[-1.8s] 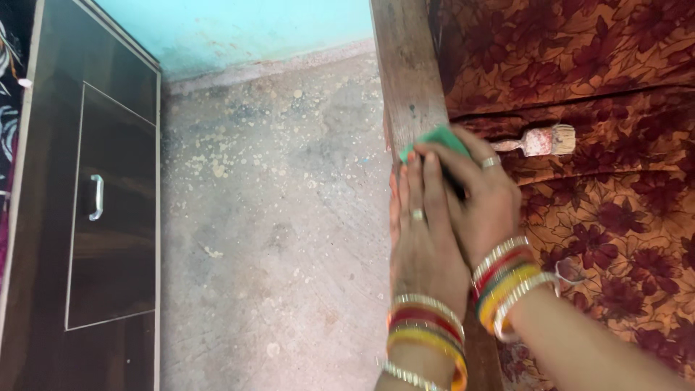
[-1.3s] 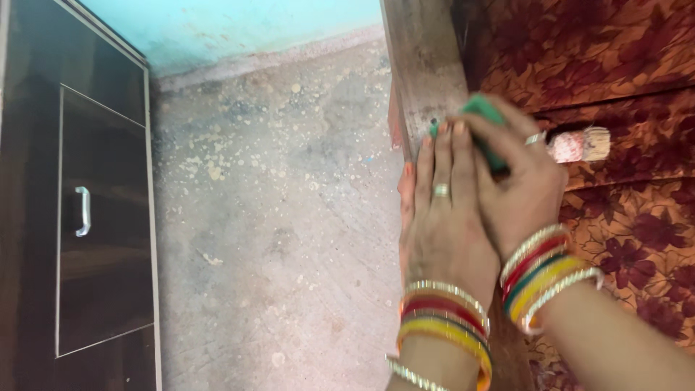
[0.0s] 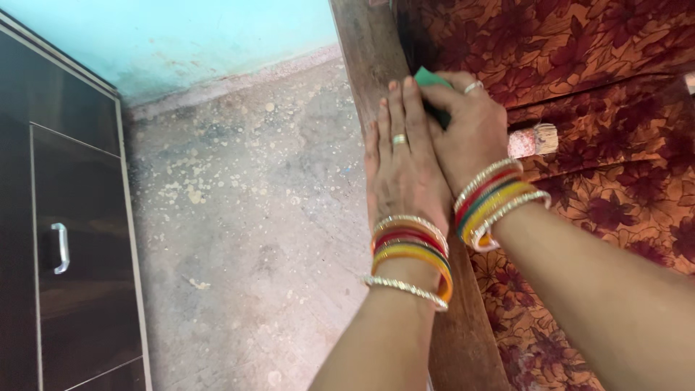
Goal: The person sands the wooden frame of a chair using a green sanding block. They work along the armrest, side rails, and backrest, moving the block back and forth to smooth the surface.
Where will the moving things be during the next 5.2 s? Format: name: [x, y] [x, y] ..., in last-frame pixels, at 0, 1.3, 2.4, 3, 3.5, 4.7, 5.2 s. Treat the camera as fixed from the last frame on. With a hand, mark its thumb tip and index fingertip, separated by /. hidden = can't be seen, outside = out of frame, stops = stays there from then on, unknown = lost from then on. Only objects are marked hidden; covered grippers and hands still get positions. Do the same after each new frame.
green sanding sponge: [431, 89] [407, 20] [452, 128] [421, 15] [415, 18] [501, 245] [473, 212]
left hand: [434, 141]/[405, 77] [403, 57]/outside [441, 151]/[445, 109] [408, 48]/outside [399, 40]/outside [481, 266]/[480, 221] [449, 232]/[454, 194]
right hand: [418, 112]/[419, 84] [402, 31]/[395, 13] [449, 151]/[445, 107] [411, 41]/outside [412, 43]/[420, 9] [488, 259]/[499, 232] [464, 229]/[472, 205]

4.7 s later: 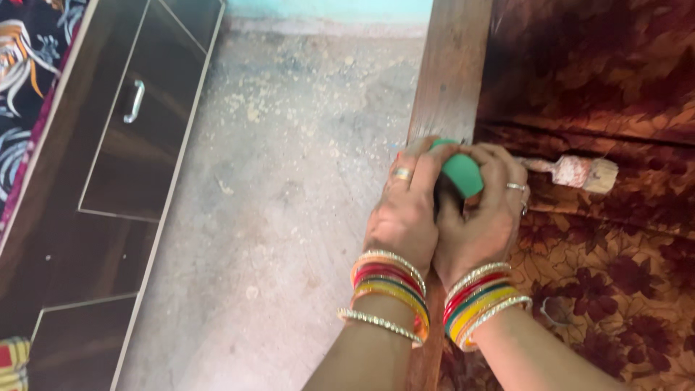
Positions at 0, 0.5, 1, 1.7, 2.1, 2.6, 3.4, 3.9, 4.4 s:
green sanding sponge: [459, 171] [446, 139] [431, 150] [460, 367] [455, 344] [457, 174] [459, 44] [461, 7] [469, 2]
left hand: [437, 187]/[449, 144] [422, 154]/[435, 116] [408, 160]/[419, 127] [427, 388]/[445, 345] [420, 345]/[445, 313] [427, 183]/[445, 149] [438, 64]/[448, 26] [431, 19]/outside [426, 26]/outside
right hand: [445, 184]/[460, 153] [436, 157]/[446, 128] [418, 161]/[430, 136] [439, 373]/[462, 336] [435, 359]/[457, 316] [444, 193]/[453, 151] [449, 62]/[454, 27] [445, 25]/outside [453, 8]/outside

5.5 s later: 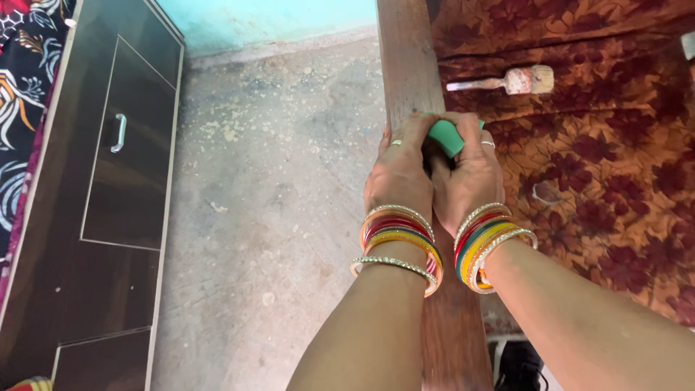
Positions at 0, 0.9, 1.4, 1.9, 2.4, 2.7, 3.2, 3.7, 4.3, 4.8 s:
green sanding sponge: [446, 136] [429, 235] [414, 128] [400, 41] outside outside outside outside [421, 65] [436, 114]
left hand: [420, 159]/[432, 115] [411, 255]/[415, 221] [394, 145]/[395, 115] [378, 55]/[380, 32] [372, 10]/outside [373, 7]/outside outside [385, 9]/outside [396, 92]/[402, 62] [417, 140]/[418, 106]
right hand: [434, 154]/[439, 120] [424, 248]/[439, 215] [416, 140]/[410, 111] [399, 53]/[394, 30] outside outside outside outside [417, 70]/[420, 53] [449, 130]/[436, 96]

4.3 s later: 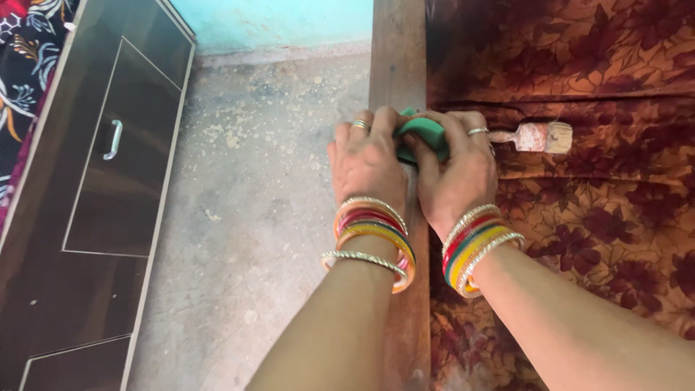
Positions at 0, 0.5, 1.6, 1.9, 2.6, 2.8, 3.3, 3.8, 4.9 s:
green sanding sponge: [420, 131] [429, 197] [386, 16] outside outside outside outside outside outside
left hand: [389, 156]/[399, 124] [405, 221]/[409, 184] [372, 41]/[371, 7] outside outside outside outside outside outside
right hand: [414, 139]/[420, 119] [444, 217]/[431, 177] [382, 25]/[388, 0] outside outside outside outside outside outside

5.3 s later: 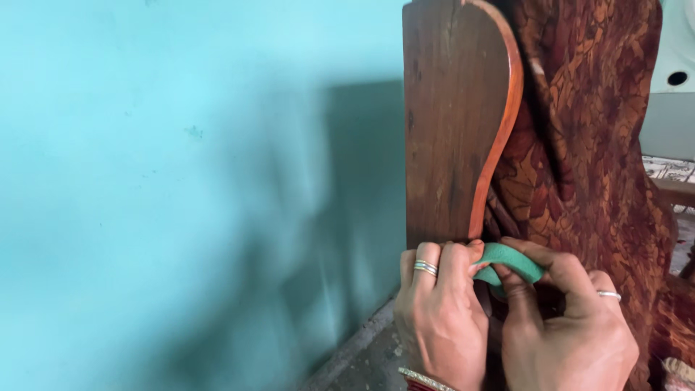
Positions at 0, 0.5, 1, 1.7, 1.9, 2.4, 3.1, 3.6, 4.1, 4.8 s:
green sanding sponge: [505, 261] [514, 222] [529, 191] [543, 57] [531, 60] outside outside outside outside [433, 83]
left hand: [469, 263]/[474, 248] [475, 217]/[477, 210] [483, 204]/[490, 191] [487, 31]/outside [488, 40]/outside [418, 3]/outside outside outside outside [395, 84]/[416, 68]
right hand: [500, 274]/[521, 249] [510, 236]/[534, 194] [523, 209]/[543, 176] [502, 98]/[564, 19] [525, 107]/[567, 22] [462, 12]/outside outside [489, 14]/outside outside [419, 144]/[416, 131]

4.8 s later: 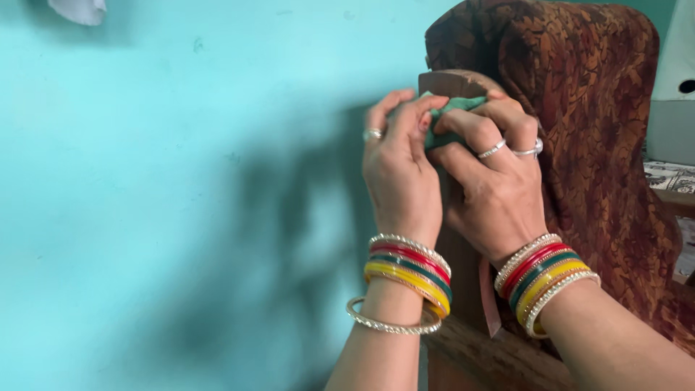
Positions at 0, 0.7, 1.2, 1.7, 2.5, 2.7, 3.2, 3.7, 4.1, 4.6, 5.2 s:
green sanding sponge: [450, 112] [452, 168] [456, 276] [462, 284] [490, 241] [499, 234] [516, 216] [538, 124] [514, 73] [435, 59] [473, 76]
left hand: [418, 114]/[435, 100] [439, 187]/[432, 163] [446, 296]/[447, 278] [457, 310]/[448, 289] [485, 253]/[477, 223] [492, 243]/[483, 214] [500, 220]/[498, 197] [535, 133]/[517, 115] [463, 48]/[471, 51] [439, 76]/[415, 59] [462, 113]/[428, 72]
right hand: [440, 162]/[437, 152] [490, 199]/[464, 177] [475, 294]/[456, 275] [479, 301]/[464, 282] [499, 267]/[505, 235] [508, 257]/[516, 225] [505, 234]/[534, 198] [540, 165]/[559, 118] [493, 99]/[496, 43] [442, 59]/[439, 45] [454, 111]/[456, 85]

